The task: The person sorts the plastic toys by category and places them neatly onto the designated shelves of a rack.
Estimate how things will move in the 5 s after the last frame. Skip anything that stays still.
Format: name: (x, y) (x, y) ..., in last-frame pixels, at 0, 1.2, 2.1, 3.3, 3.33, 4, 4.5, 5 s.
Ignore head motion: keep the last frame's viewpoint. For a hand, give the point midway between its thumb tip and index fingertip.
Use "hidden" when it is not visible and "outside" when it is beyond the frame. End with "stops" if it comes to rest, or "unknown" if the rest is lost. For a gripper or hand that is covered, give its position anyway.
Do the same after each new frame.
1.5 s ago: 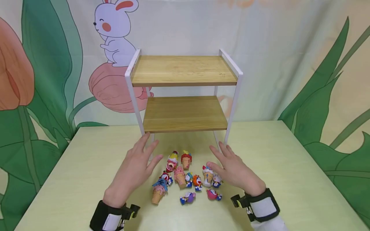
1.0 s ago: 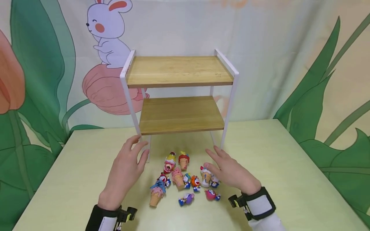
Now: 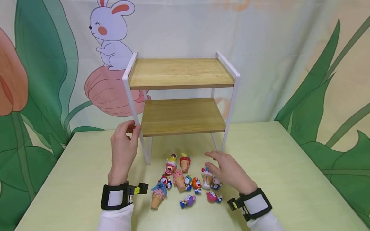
blue and white ice cream toy with red cherry: (207, 178) (207, 176) (207, 175) (195, 138) (193, 136) (156, 115) (146, 114) (143, 115)
right hand: (199, 154) (198, 164) (195, 162) (184, 131) (182, 130) (149, 112) (141, 110) (140, 112)

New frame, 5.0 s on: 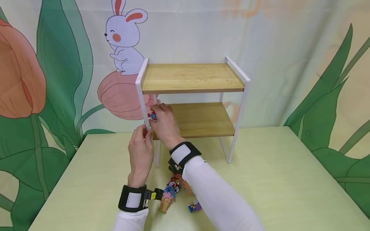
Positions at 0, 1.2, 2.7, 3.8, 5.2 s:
right hand: (150, 115) (155, 114) (191, 146) (189, 151) (188, 153)

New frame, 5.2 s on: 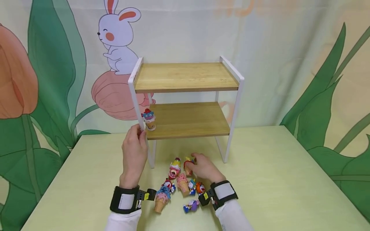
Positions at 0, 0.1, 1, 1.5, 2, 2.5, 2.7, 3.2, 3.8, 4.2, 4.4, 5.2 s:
red and yellow ice cream toy: (188, 167) (188, 167) (188, 169) (189, 169) (192, 163) (196, 155) (198, 154) (199, 150) (190, 140) (179, 131) (173, 125) (163, 116)
right hand: (184, 154) (184, 153) (183, 156) (182, 160) (185, 155) (186, 150) (188, 148) (189, 144) (181, 135) (172, 128) (166, 123) (158, 115)

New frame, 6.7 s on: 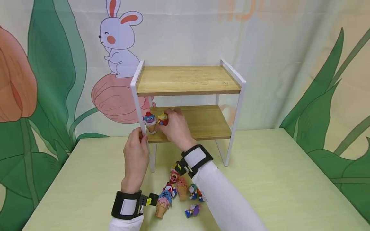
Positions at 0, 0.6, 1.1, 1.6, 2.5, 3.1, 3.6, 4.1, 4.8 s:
pink bear ice cream toy: (175, 174) (175, 174) (175, 174) (175, 174) (175, 174) (175, 174) (174, 176) (174, 172) (181, 165)
right hand: (159, 120) (162, 117) (177, 123) (187, 135) (176, 150) (168, 160) (167, 170) (172, 169) (175, 162)

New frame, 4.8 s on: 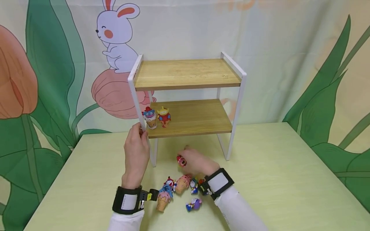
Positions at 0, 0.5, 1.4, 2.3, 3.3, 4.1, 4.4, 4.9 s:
pink bear ice cream toy: (182, 160) (188, 150) (186, 126) (179, 114) stops
right hand: (176, 157) (181, 150) (178, 127) (173, 114) (172, 109) (183, 117) (187, 129) (189, 136)

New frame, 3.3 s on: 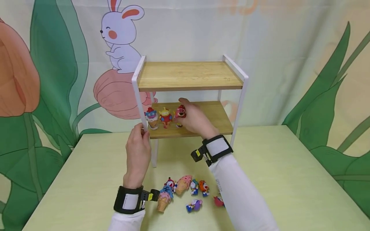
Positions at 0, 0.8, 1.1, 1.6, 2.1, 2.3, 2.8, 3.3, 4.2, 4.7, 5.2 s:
blue and pink ice cream cone toy: (165, 199) (165, 199) (165, 199) (165, 199) (165, 199) (165, 199) (165, 199) (165, 199) (159, 203) (163, 187) (172, 172)
right hand: (173, 110) (184, 118) (188, 130) (191, 137) (181, 152) (177, 156) (167, 170) (162, 183) (163, 191) (163, 180) (168, 166)

